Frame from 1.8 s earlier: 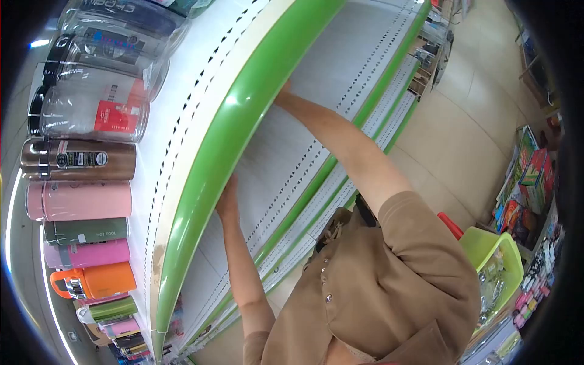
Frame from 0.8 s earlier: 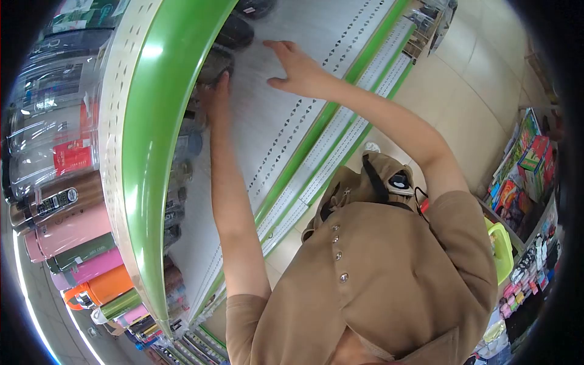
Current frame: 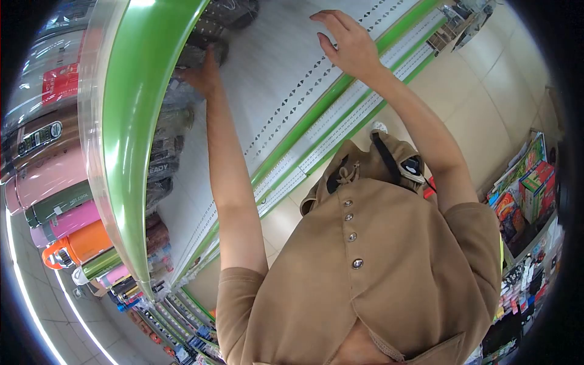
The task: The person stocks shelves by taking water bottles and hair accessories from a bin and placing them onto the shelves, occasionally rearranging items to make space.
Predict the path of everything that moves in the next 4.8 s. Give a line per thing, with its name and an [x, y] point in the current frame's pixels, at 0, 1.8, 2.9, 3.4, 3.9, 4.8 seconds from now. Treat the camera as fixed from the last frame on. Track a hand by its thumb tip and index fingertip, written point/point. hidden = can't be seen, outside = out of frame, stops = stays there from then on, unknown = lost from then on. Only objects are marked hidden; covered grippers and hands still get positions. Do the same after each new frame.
left hand: [209, 46]/[176, 59] [158, 113]/[154, 111] [164, 143]/[147, 149] [165, 152]/[149, 163] [156, 196]/[148, 207] [158, 198]/[150, 191]

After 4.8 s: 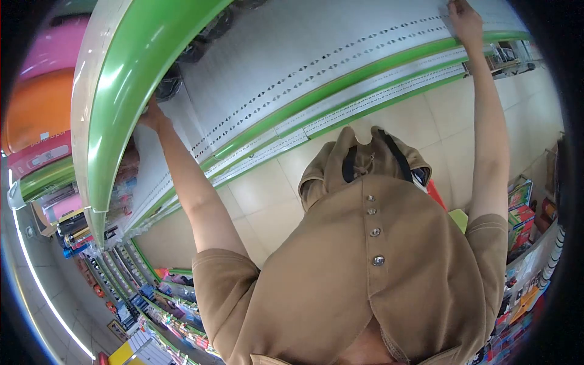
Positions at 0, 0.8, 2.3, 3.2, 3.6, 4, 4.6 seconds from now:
clear bottle with pale blue lid: hidden hidden [450, 282] [450, 282] [455, 283] [464, 294] [471, 224]
clear bottle with taupe lid and white lettering: hidden hidden [470, 283] [470, 283] [470, 283] [470, 283] [463, 252]
clear wrapped bottle with taupe lid: hidden hidden [431, 310] [423, 289] [418, 290] [415, 283] [415, 283]
left hand: [144, 109]/[138, 96] [445, 80]/[437, 44] [450, 270]/[452, 273] [456, 288]/[470, 283] [457, 291]/[468, 276] [473, 285]/[478, 275] [466, 226]/[474, 203]
right hand: [454, 4]/outside [488, 125]/[494, 116] [436, 300]/[429, 312] [434, 302]/[432, 310] [420, 303]/[419, 311] [459, 305]/[457, 303] [469, 247]/[460, 263]

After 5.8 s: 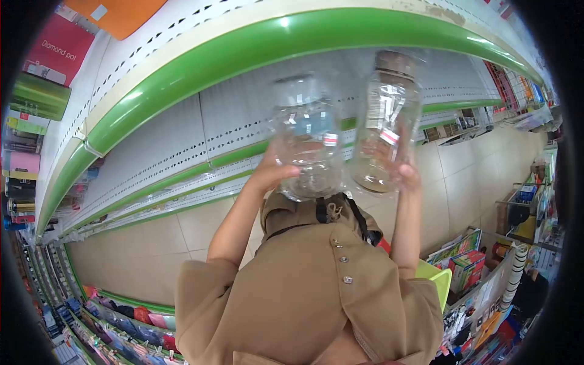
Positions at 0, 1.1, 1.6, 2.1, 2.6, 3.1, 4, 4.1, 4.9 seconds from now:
clear bottle with pale blue lid: [307, 140] [471, 63] [477, 57] [484, 60] [490, 63] [474, 58] hidden hidden hidden
clear bottle with taupe lid and white lettering: [385, 125] [501, 108] [508, 116] [508, 94] [488, 72] [476, 61] hidden hidden hidden
left hand: [301, 175]/[303, 124] [462, 80]/[452, 57] [477, 65]/[461, 37] [476, 68]/[458, 41] [472, 68]/[456, 55] [461, 54]/[463, 38] [467, 76]/[458, 55] [466, 96]/[460, 77] [391, 287]/[381, 301]
right hand: [404, 168]/[397, 120] [489, 129]/[490, 113] [494, 132]/[499, 129] [497, 113]/[500, 104] [485, 77]/[483, 61] [464, 56]/[478, 51] [479, 77]/[486, 68] [474, 96]/[477, 87] [415, 214]/[407, 216]

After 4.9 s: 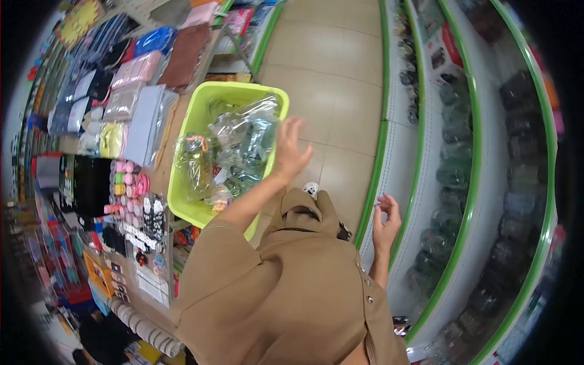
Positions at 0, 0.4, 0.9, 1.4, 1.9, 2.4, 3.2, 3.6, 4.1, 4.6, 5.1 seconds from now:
dark teal wrapped bottle: [258, 140] [256, 143] [252, 144] [368, 140] [454, 255] [461, 321] hidden hidden hidden hidden hidden
left hand: [310, 146]/[305, 124] [261, 173]/[234, 152] [249, 168]/[225, 155] [308, 123]/[311, 83] [423, 260]/[439, 245] [456, 319]/[468, 310] [450, 316]/[463, 311] [455, 309]/[472, 299] [371, 239]/[378, 227] [214, 221]/[198, 214] [206, 219]/[189, 215]
right hand: [378, 208]/[385, 196] [292, 157]/[294, 128] [268, 135]/[277, 109] [393, 161]/[395, 143] [442, 284]/[447, 264] [438, 330]/[440, 334] [428, 349]/[425, 352] [435, 347]/[433, 358] [397, 245]/[409, 235] [261, 212]/[257, 194] [242, 141]/[221, 113]

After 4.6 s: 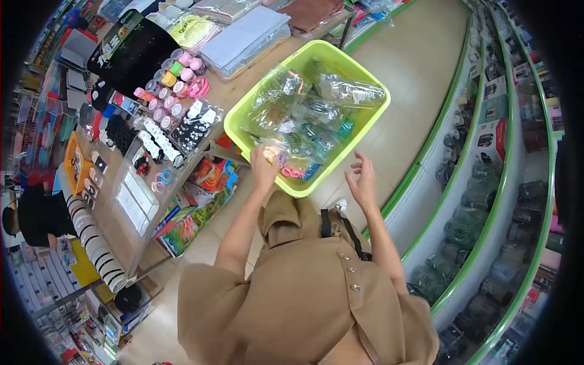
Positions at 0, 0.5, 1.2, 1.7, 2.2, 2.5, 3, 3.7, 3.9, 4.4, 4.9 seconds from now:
clear wrapped bottle with taupe lid: [350, 91] [350, 90] [348, 73] [332, 113] [275, 156] [277, 156] [309, 125] [452, 233] [467, 257] [467, 287] hidden
gray bottle with black lid: [317, 75] [317, 75] [317, 75] [317, 75] [322, 78] [327, 79] [367, 115] [459, 266] [453, 304] [445, 313] hidden
olive bottle with orange strap: [275, 100] [275, 100] [283, 91] [278, 98] stops
left hand: [278, 161]/[266, 144] [267, 155]/[249, 141] [287, 112]/[263, 87] [325, 127]/[311, 104] [274, 168]/[273, 164] [273, 169]/[273, 163] [341, 152]/[322, 129] [451, 237]/[461, 235] [473, 264]/[473, 261] [475, 298]/[484, 286] [463, 301]/[469, 303]
right hand: [350, 172]/[358, 155] [344, 107]/[345, 73] [355, 81]/[359, 58] [348, 85]/[341, 78] [315, 81]/[332, 68] [335, 72]/[333, 74] [408, 163]/[398, 121] [446, 288]/[464, 284] [453, 312]/[455, 315] [453, 313]/[449, 328] [452, 311]/[447, 323]

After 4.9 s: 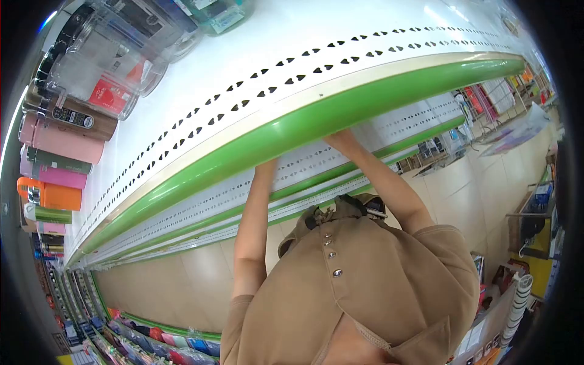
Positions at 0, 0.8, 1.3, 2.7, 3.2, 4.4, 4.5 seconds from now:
left hand: [279, 128]/[269, 117] [280, 127]/[266, 114] [304, 128]/[265, 111] [306, 205]/[262, 213] [367, 349]/[360, 355] outside [357, 364]/outside
right hand: [307, 128]/[317, 102] [310, 121]/[318, 99] [403, 75]/[431, 66] [312, 164]/[309, 148] [340, 338]/[333, 348] [335, 354]/outside [334, 352]/[323, 364]

